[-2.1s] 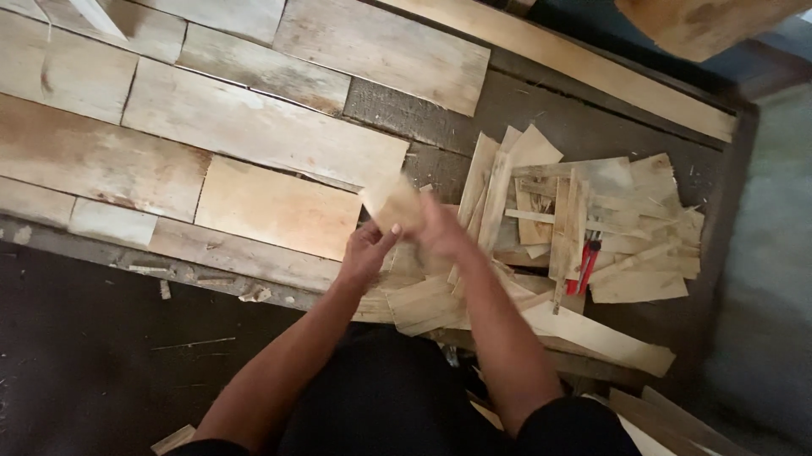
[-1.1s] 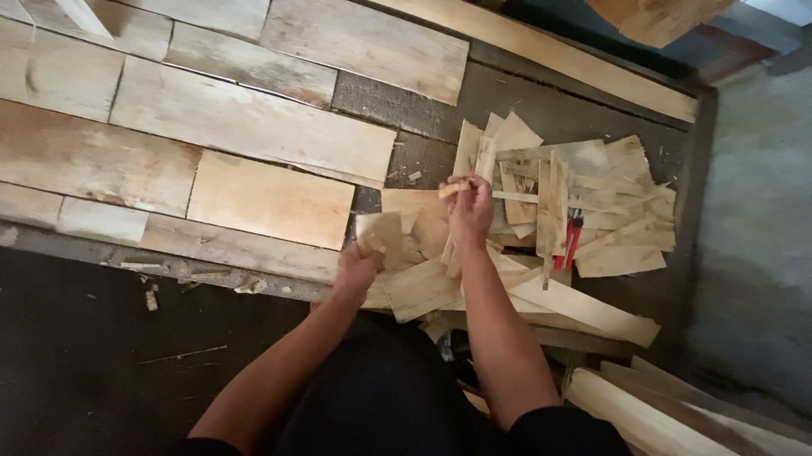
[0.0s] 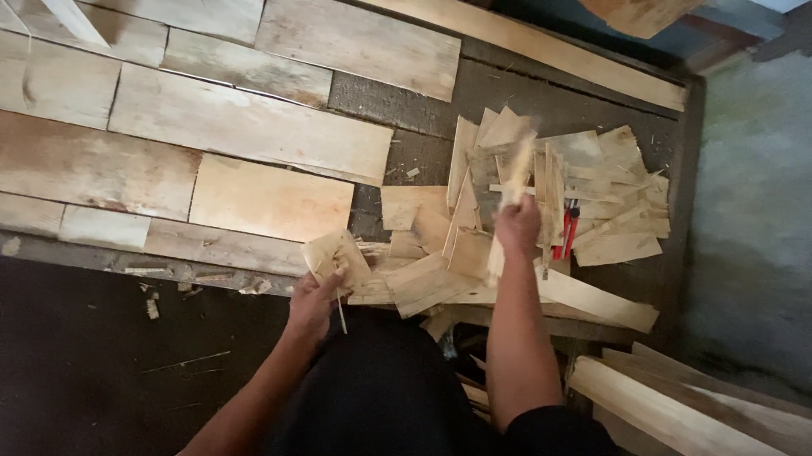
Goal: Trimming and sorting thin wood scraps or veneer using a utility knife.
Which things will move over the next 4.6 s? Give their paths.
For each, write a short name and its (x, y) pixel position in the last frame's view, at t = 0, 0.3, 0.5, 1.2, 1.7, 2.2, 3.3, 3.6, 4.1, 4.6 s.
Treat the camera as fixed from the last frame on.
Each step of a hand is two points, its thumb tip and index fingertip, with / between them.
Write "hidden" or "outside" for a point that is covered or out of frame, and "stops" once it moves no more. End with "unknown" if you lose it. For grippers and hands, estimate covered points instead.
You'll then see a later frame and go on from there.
small pale veneer scraps: (336, 258) (332, 254) (287, 256) (205, 354) hidden hidden hidden hidden hidden hidden
bundle of thin wood strips: hidden hidden hidden hidden hidden hidden hidden hidden (471, 222) (454, 237)
long dark-tipped wood strip: (514, 190) (533, 211) (519, 212) (519, 212) (519, 212) (519, 212) (513, 226) (502, 230) (520, 227) (520, 227)
short brown veneer slat: hidden hidden hidden hidden hidden (537, 215) (560, 193) (555, 194) (554, 190) (546, 202)
left hand: (340, 272)/(343, 270) (333, 267)/(334, 260) (297, 271)/(297, 259) (205, 352)/(203, 362) (115, 294)/(111, 320) (325, 239)/(307, 220) (493, 239)/(493, 236) (482, 245)/(482, 241) (478, 219)/(482, 226) (461, 228)/(463, 237)
right hand: (505, 206)/(511, 196) (524, 214)/(563, 202) (468, 225)/(477, 212) (439, 254)/(454, 218) (451, 257)/(471, 230) (516, 264)/(542, 255) (539, 226)/(540, 222) (549, 231)/(557, 234) (566, 211)/(555, 209) (595, 195)/(596, 200)

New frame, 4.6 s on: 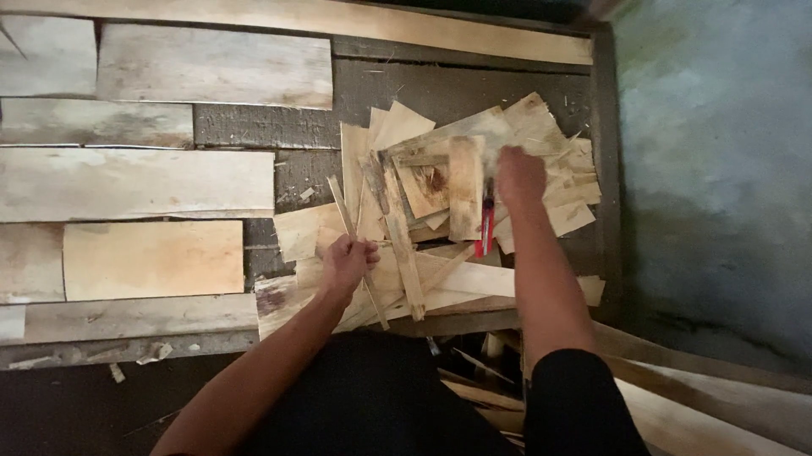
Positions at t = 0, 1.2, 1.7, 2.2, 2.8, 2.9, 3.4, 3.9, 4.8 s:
bundle of thin wood strips: (357, 251) (362, 260) (358, 269) (350, 268) (304, 269) (292, 270) (279, 278) (293, 277) (311, 268)
left hand: (362, 240)/(368, 248) (371, 250)/(376, 256) (366, 256)/(373, 265) (353, 253)/(365, 256) (320, 253)/(328, 245) (295, 254)/(303, 248) (293, 262)/(298, 259) (306, 258)/(316, 263) (326, 254)/(334, 255)
right hand: (503, 168)/(506, 173) (477, 252)/(520, 256) (443, 252)/(482, 253) (508, 274)/(524, 263) (330, 294)/(323, 269) (367, 263)/(371, 260) (379, 222)/(383, 221) (374, 208)/(376, 207) (367, 223)/(367, 209)

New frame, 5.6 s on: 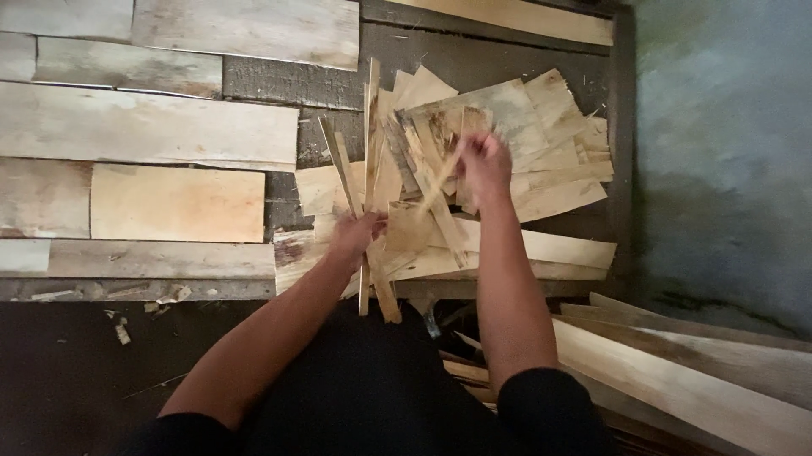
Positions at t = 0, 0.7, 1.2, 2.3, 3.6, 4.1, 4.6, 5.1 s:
bundle of thin wood strips: (363, 220) (376, 208) (322, 210) (303, 214) (83, 339) (149, 430) (66, 319) hidden
long dark-tipped wood strip: (433, 193) (433, 193) (433, 193) (371, 173) hidden hidden hidden hidden
left hand: (375, 213)/(384, 217) (389, 212)/(388, 212) (341, 202)/(348, 218) (318, 201)/(324, 205) (74, 320)/(123, 300) (138, 428)/(171, 421) (21, 347)/(48, 342) (56, 239)/(5, 245)
right hand: (468, 136)/(471, 137) (407, 183)/(408, 179) (466, 180)/(494, 153) (440, 183)/(441, 181) (182, 320)/(178, 285) (168, 315)/(163, 295) (172, 278)/(177, 258) (355, 233)/(362, 220)

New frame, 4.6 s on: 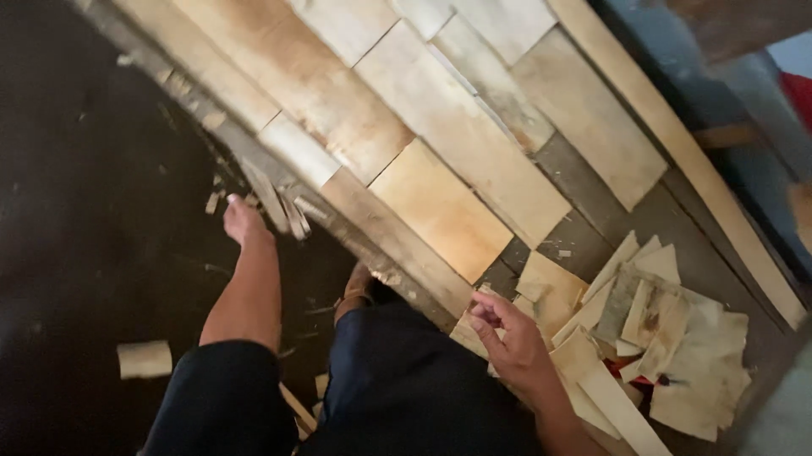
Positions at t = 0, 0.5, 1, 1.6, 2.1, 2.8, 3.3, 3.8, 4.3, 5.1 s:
red utility knife: (638, 377) (638, 377) (654, 370) (639, 371) (660, 428) (509, 236) (477, 175) (493, 204) stops
short brown veneer slat: (768, 409) (768, 409) (768, 409) (768, 409) (768, 409) (768, 409) (764, 397) (772, 389) (752, 371) outside
square veneer piece with dark knot: (653, 317) (653, 317) (653, 317) (653, 317) (653, 317) (653, 317) (653, 317) (653, 317) (653, 317) (756, 372)
left hand: (231, 196)/(241, 201) (405, 203)/(376, 181) (600, 352)/(592, 334) (590, 341)/(583, 314) (583, 333)/(578, 318) (527, 236)/(523, 244) (476, 182)/(465, 180) (552, 210)/(558, 192) (621, 301)/(624, 298) (751, 344)/(765, 339)
right hand: (473, 320)/(474, 296) (562, 360)/(570, 349) (678, 392)/(707, 405) (661, 379)/(661, 382) (703, 429)/(700, 446) (580, 331)/(594, 318) (661, 372)/(705, 400) (668, 351)/(669, 375) (646, 337)/(652, 353) (689, 411)/(677, 409)

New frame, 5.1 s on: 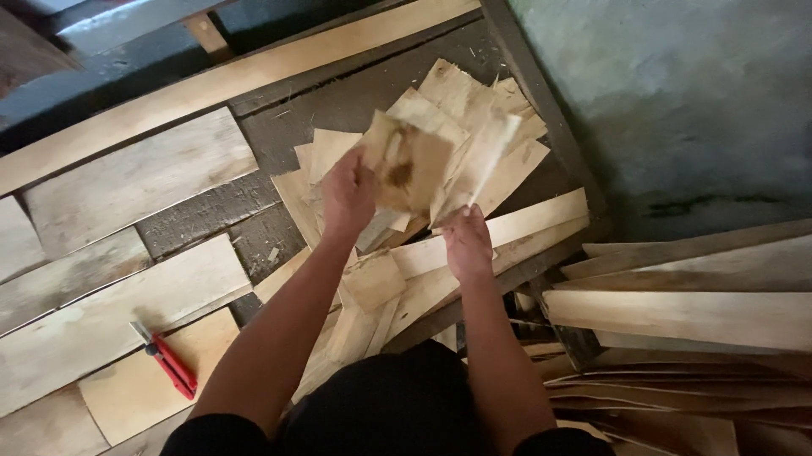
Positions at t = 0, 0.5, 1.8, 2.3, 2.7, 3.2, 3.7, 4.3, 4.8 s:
short brown veneer slat: (480, 165) (477, 189) (325, 258) (290, 278) (242, 294) (260, 279) hidden hidden hidden
square veneer piece with dark knot: (406, 165) (439, 215) (334, 312) (314, 323) (279, 336) (289, 324) hidden hidden hidden
wide grey-stained veneer sheet: (396, 165) (388, 167) (296, 248) (277, 272) (234, 290) (257, 276) (268, 247) (257, 269) (267, 264)
long pale veneer slat: hidden hidden (336, 218) (336, 218) (336, 218) (362, 202) (259, 249) (259, 291) (267, 288)
small square veneer piece: (332, 149) (332, 149) (332, 149) (332, 149) (332, 149) (346, 139) (288, 183) stops
narrow grey-streaked wood strip: hidden hidden (438, 190) (436, 180) (402, 167) stops
broad tan veneer sheet: (450, 99) (450, 99) (450, 99) (450, 99) (450, 99) (450, 99) (450, 99) (429, 123) (466, 108)
left hand: (367, 169)/(371, 149) (347, 216)/(319, 177) (319, 294)/(320, 282) (293, 315)/(295, 303) (255, 332)/(252, 317) (268, 318)/(269, 312) (293, 283)/(294, 277) (270, 308)/(273, 300) (274, 304)/(276, 293)
right hand: (462, 208)/(459, 216) (460, 232)/(481, 225) (356, 290)/(365, 243) (428, 211)/(454, 189) (347, 227)/(371, 185) (354, 207)/(360, 189) (290, 297)/(292, 261) (410, 187)/(419, 146) (465, 159)/(476, 141)

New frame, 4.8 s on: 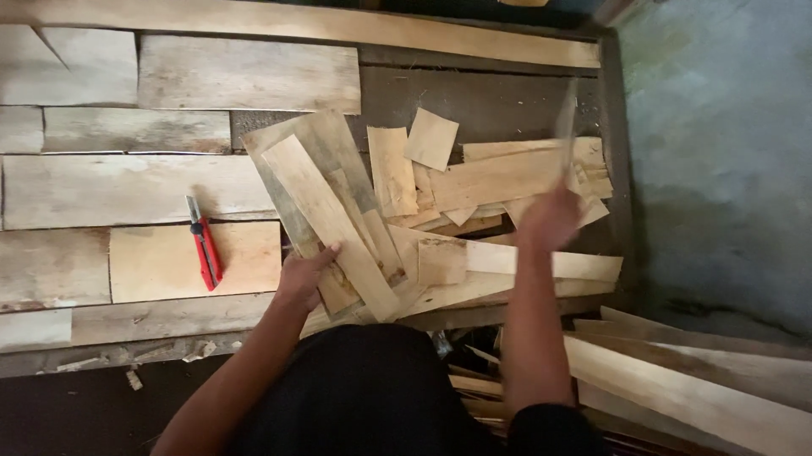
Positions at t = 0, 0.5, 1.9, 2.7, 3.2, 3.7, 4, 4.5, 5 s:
wide grey-stained veneer sheet: (324, 209) (368, 183) (291, 212) (371, 212) (339, 219) (309, 221) (315, 215) (343, 201) (402, 210)
long pale veneer slat: (331, 228) (365, 217) (294, 237) hidden hidden hidden hidden hidden hidden
broad tan veneer sheet: (566, 146) (439, 182) (341, 193) hidden hidden hidden hidden hidden hidden
rectangular pale veneer plank: (497, 179) (497, 179) (486, 182) (389, 232) (344, 228) (315, 225) (317, 223) (338, 222) (333, 252)
large pale veneer sheet: (533, 151) (533, 151) (533, 151) (533, 151) (533, 151) (541, 161) (529, 170) (669, 151) (430, 226)
left hand: (336, 245)/(335, 236) (367, 239)/(370, 228) (293, 254)/(292, 243) (343, 221)/(350, 238) (327, 237)/(323, 238) (305, 244)/(306, 238) (311, 242)/(312, 236) (332, 233)/(336, 230) (361, 247)/(368, 241)
right hand: (553, 188)/(567, 176) (476, 265)/(465, 266) (480, 185)/(482, 175) (392, 279)/(377, 269) (453, 184)/(453, 187) (466, 139)/(478, 131) (567, 146)/(568, 150) outside/(795, 206) (478, 121)/(505, 88)

